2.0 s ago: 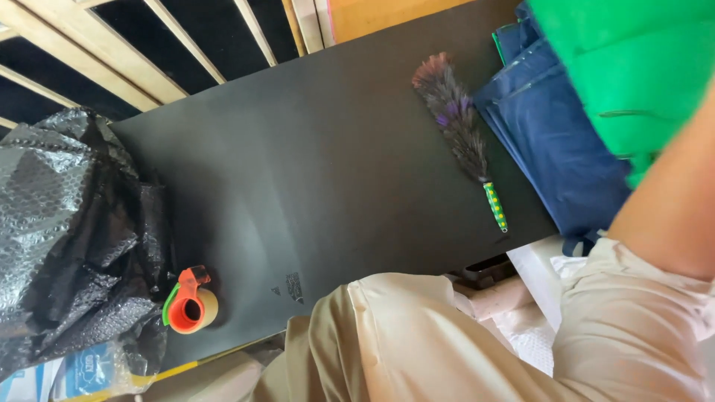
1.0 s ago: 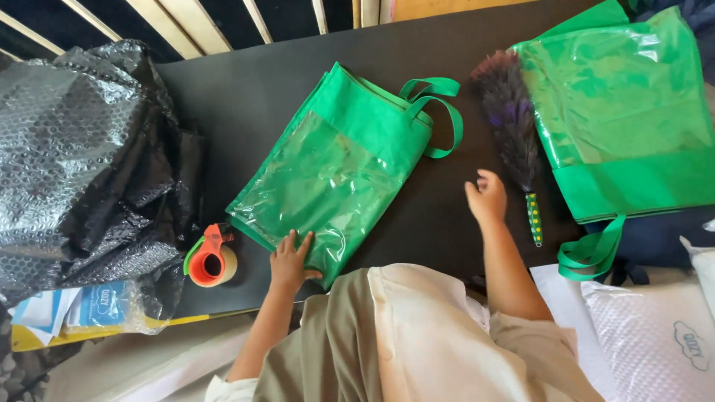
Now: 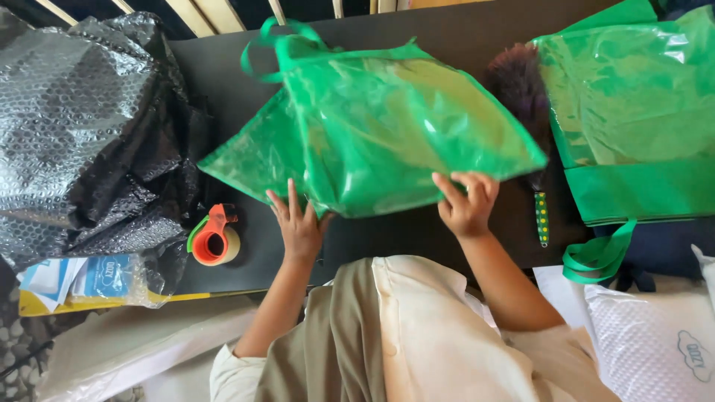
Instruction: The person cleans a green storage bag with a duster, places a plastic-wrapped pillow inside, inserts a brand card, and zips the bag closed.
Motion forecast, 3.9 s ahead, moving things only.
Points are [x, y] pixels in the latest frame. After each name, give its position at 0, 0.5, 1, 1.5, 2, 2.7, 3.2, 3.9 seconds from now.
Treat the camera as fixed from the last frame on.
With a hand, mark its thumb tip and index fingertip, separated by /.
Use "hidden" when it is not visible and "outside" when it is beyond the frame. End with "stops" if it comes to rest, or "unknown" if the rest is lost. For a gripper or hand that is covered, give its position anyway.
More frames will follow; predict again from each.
green storage bag with clear window: [369, 132] [381, 155] [369, 152] stops
feather duster: [530, 128] [530, 128] [526, 129] [413, 94] [313, 141] [318, 132] [312, 189] [358, 204]
left hand: [333, 214]/[314, 197] [332, 254]/[315, 220] [305, 242]/[281, 220] [305, 242]/[281, 221] [304, 245]/[282, 222] stops
right hand: [454, 191]/[435, 179] [464, 236]/[462, 225] [530, 215]/[547, 205] [457, 186]/[466, 178] [384, 181]/[380, 170] [390, 176]/[386, 166] [396, 189]/[390, 183] [444, 205]/[437, 196]

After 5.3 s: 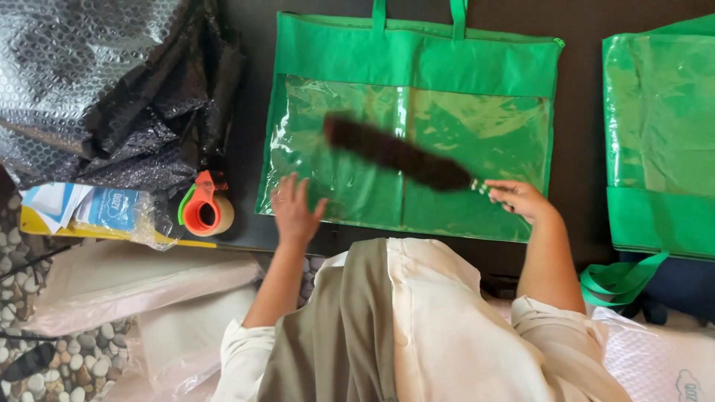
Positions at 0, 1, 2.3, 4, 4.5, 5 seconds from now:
green storage bag with clear window: [408, 128] [408, 128] [408, 128] [418, 85] [405, 142] [405, 125]
feather duster: [404, 156] [514, 118] [591, 142] [599, 152] stops
right hand: [489, 196]/[485, 184] [556, 213]/[556, 200] [581, 229]/[592, 223] outside [477, 236]/[505, 162] [510, 203]/[523, 180]

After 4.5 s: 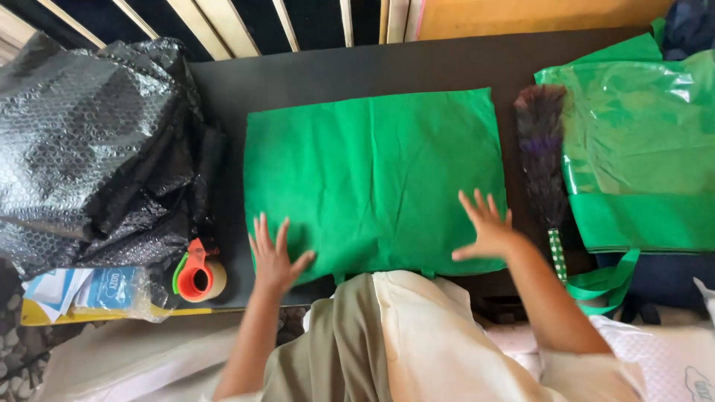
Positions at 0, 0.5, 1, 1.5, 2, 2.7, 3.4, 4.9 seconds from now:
green storage bag with clear window: [374, 184] [373, 170] stops
feather duster: [544, 168] [544, 168] [527, 145] [304, 227] [286, 172] [297, 196] [344, 227] [415, 137]
left hand: [314, 253]/[287, 218] [310, 263]/[291, 237] [312, 252]/[287, 229] [308, 255]/[291, 256] [314, 255]/[288, 228] stops
right hand: [454, 260]/[465, 189] [483, 226]/[489, 203] [526, 218]/[533, 211] [387, 232]/[375, 222] [376, 195]/[367, 183] [385, 198]/[377, 188] [433, 220]/[424, 211] [466, 206]/[464, 194]

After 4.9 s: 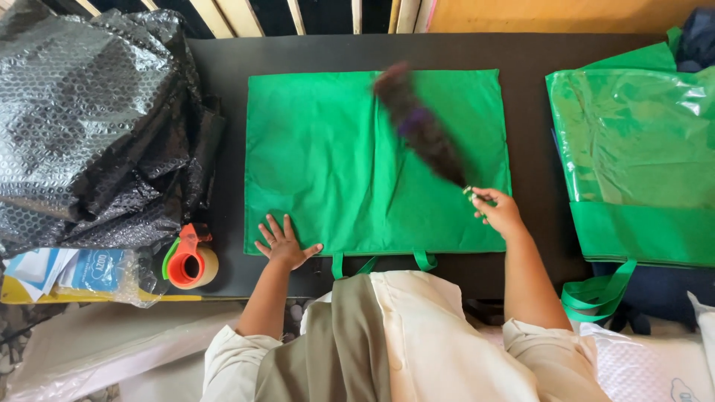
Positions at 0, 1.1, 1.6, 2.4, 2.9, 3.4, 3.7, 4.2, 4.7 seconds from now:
green storage bag with clear window: [377, 163] [377, 163] [377, 163] [377, 163] [358, 169] [371, 146] [398, 94] [373, 127] [357, 135]
feather duster: [427, 134] [429, 205] [414, 197] [549, 177] stops
left hand: [321, 248]/[285, 217] [321, 247]/[284, 216] [321, 247]/[285, 216] [323, 247]/[286, 216] [428, 200]/[404, 178] [442, 154]/[441, 146] [387, 144]/[383, 133] [274, 195]/[279, 191] [280, 210]/[271, 208]
right hand: [472, 208]/[471, 195] [497, 261]/[494, 249] [493, 253]/[491, 239] [505, 236]/[523, 229] [422, 216]/[426, 201] [391, 213]/[408, 187] [482, 168]/[492, 162] [407, 227]/[393, 191] [452, 190]/[478, 180]

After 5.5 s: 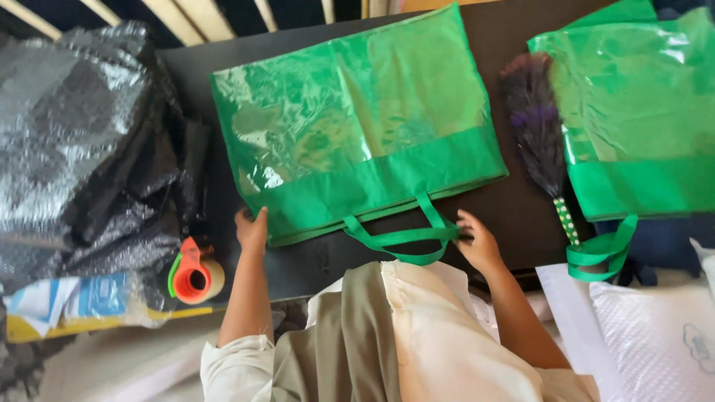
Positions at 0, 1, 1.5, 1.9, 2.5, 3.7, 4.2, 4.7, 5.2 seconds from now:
feather duster: [538, 136] [538, 136] [538, 136] [538, 136] [538, 136] [538, 136] [538, 136] [551, 114] [369, 177]
white plastic-wrapped pillow: [123, 363] [123, 363] [123, 363] [143, 355] [104, 401] [293, 188] [399, 136] stops
left hand: [269, 208]/[248, 209] [284, 335]/[260, 329] outside [78, 399]/outside outside [154, 345]/[156, 313] [306, 184]/[284, 171] [298, 188]/[281, 185] [334, 202]/[310, 175]
right hand: [456, 238]/[457, 210] [434, 250]/[414, 206] [358, 274]/[358, 243] [344, 288]/[346, 261] outside [427, 215]/[429, 182] [507, 195]/[532, 164] [560, 189]/[565, 184] [460, 191]/[453, 180]

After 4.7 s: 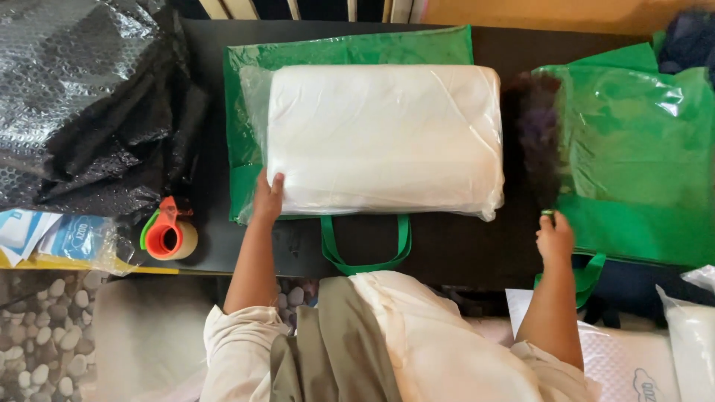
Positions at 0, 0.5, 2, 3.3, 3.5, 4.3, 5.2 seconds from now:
feather duster: [541, 145] [351, 171] [383, 76] [403, 127] [397, 166] [522, 134] [444, 143]
left hand: [282, 170]/[269, 165] [312, 187]/[293, 157] unknown
right hand: [536, 218]/[543, 214] [431, 196]/[427, 186] [439, 160]/[439, 148] [475, 185]/[476, 172] [470, 204]/[469, 194] [537, 213]/[537, 209] [512, 210]/[511, 202]

